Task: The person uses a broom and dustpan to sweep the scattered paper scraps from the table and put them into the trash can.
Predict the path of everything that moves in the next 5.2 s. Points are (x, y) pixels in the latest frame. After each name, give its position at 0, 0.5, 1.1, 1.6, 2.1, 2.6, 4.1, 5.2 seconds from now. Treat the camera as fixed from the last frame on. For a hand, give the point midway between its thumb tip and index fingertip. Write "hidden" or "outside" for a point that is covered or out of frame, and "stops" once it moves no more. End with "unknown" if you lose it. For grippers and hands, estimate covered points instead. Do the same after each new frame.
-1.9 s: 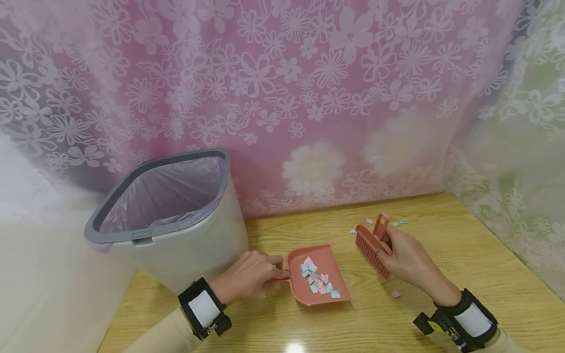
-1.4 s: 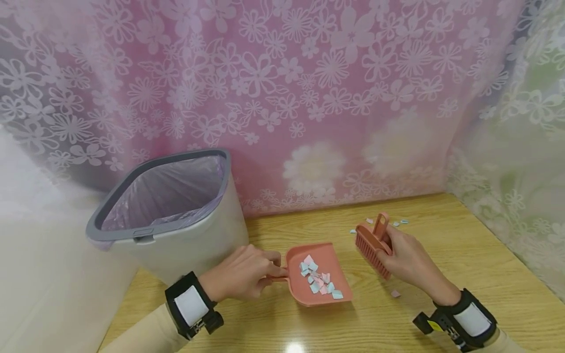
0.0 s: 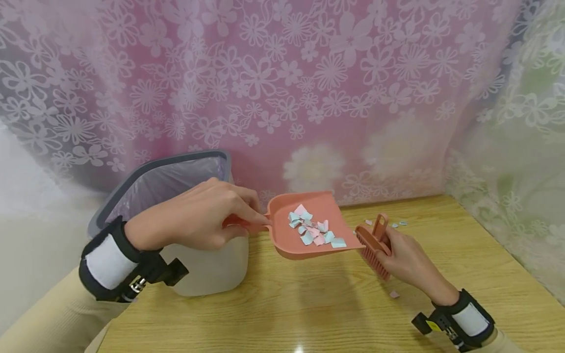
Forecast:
salmon-pink plastic dustpan: (309, 226) (295, 193) (277, 181) (252, 176) (226, 168) (199, 164) (162, 162) (168, 167)
larger pile of pink and blue paper scraps: (312, 228) (301, 196) (283, 183) (259, 178) (231, 169) (204, 164) (169, 166) (176, 191)
left hand: (262, 229) (248, 200) (233, 191) (213, 188) (188, 183) (162, 182) (127, 184) (126, 179)

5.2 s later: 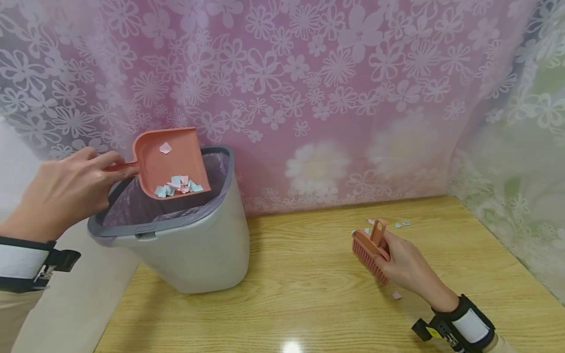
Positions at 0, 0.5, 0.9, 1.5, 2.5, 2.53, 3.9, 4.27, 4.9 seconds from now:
salmon-pink plastic dustpan: (169, 163) (172, 165) (176, 169) (181, 171) (169, 156) (169, 157) (205, 163) (248, 165) (297, 189)
left hand: (127, 174) (127, 174) (134, 171) (140, 165) (118, 162) (118, 163) (165, 180) (202, 182) (246, 207)

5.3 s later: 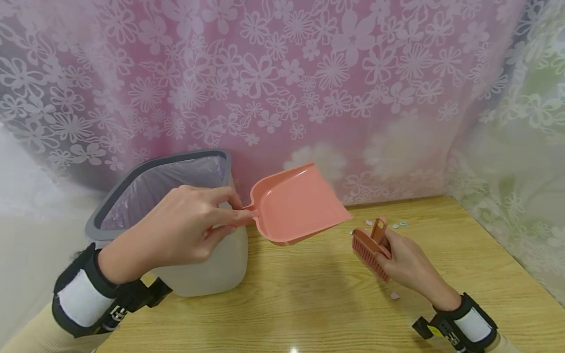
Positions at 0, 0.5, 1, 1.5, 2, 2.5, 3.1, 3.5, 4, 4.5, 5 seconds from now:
salmon-pink plastic dustpan: (296, 205) (302, 225) (308, 246) (311, 259) (305, 267) (319, 270) (318, 280) stops
salmon-pink hand broom: (372, 248) (371, 249) (370, 250) (371, 249) (369, 248) (370, 249) (368, 250) (386, 230) (421, 207) (414, 210) (381, 218)
left hand: (250, 224) (262, 239) (271, 258) (280, 268) (279, 274) (293, 275) (289, 285) stops
right hand: (378, 246) (378, 249) (377, 249) (377, 246) (377, 247) (377, 247) (374, 248) (394, 231) (428, 214) (421, 218) (390, 228)

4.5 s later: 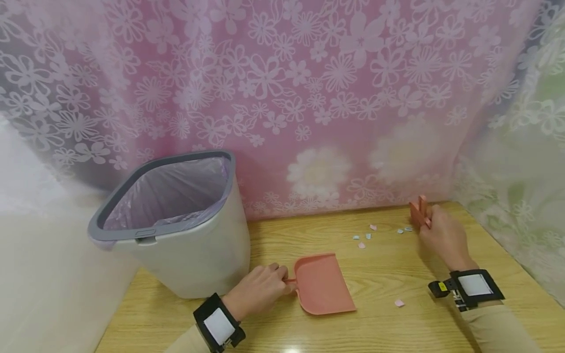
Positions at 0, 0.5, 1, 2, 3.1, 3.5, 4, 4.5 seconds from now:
salmon-pink hand broom: (419, 215) (386, 222) (384, 220) (365, 238) (376, 247) (388, 265) (398, 286) (404, 310)
smaller bunch of pink and blue paper scraps: (375, 234) (371, 236) (364, 239) (366, 245) (366, 265) stops
right hand: (427, 223) (395, 233) (391, 221) (381, 237) (394, 250) (407, 268) (416, 289) (426, 304)

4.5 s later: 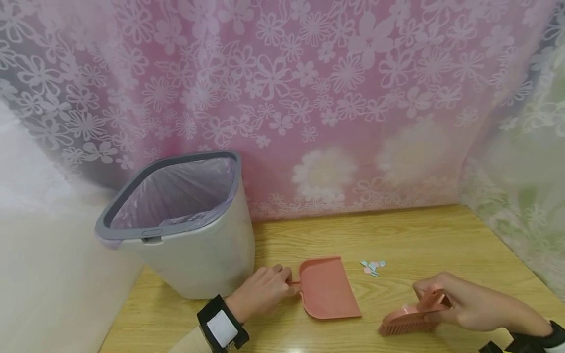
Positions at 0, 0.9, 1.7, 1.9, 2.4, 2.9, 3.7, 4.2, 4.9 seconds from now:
salmon-pink hand broom: (412, 316) (391, 278) (414, 249) (414, 250) (401, 254) (375, 259) (338, 261) (361, 257) (344, 265)
smaller bunch of pink and blue paper scraps: (373, 267) (373, 267) (373, 267) (373, 267) (373, 267) (363, 272) (330, 283) stops
right hand: (436, 310) (405, 279) (423, 253) (423, 254) (409, 262) (379, 268) (345, 268) (366, 259) (348, 271)

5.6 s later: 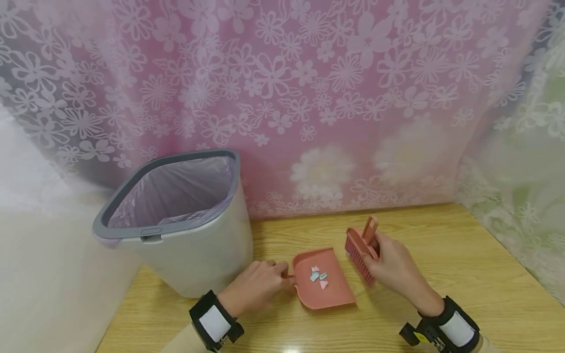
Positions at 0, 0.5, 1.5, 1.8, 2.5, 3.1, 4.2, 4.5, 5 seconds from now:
salmon-pink plastic dustpan: (320, 279) (334, 273) (335, 280) (322, 276) (314, 263) (329, 251) (332, 260) (324, 267) (320, 273)
salmon-pink hand broom: (362, 250) (359, 248) (368, 240) (373, 237) (366, 270) (360, 287) (361, 269) (374, 250) (372, 232)
smaller bunch of pink and blue paper scraps: (320, 277) (333, 271) (332, 277) (320, 273) (316, 262) (328, 250) (328, 259) (322, 264) (319, 271)
left hand: (291, 288) (310, 283) (304, 287) (297, 284) (288, 275) (300, 256) (300, 267) (295, 270) (290, 278)
right hand: (367, 249) (363, 252) (373, 236) (377, 232) (380, 271) (374, 286) (380, 272) (386, 256) (377, 232)

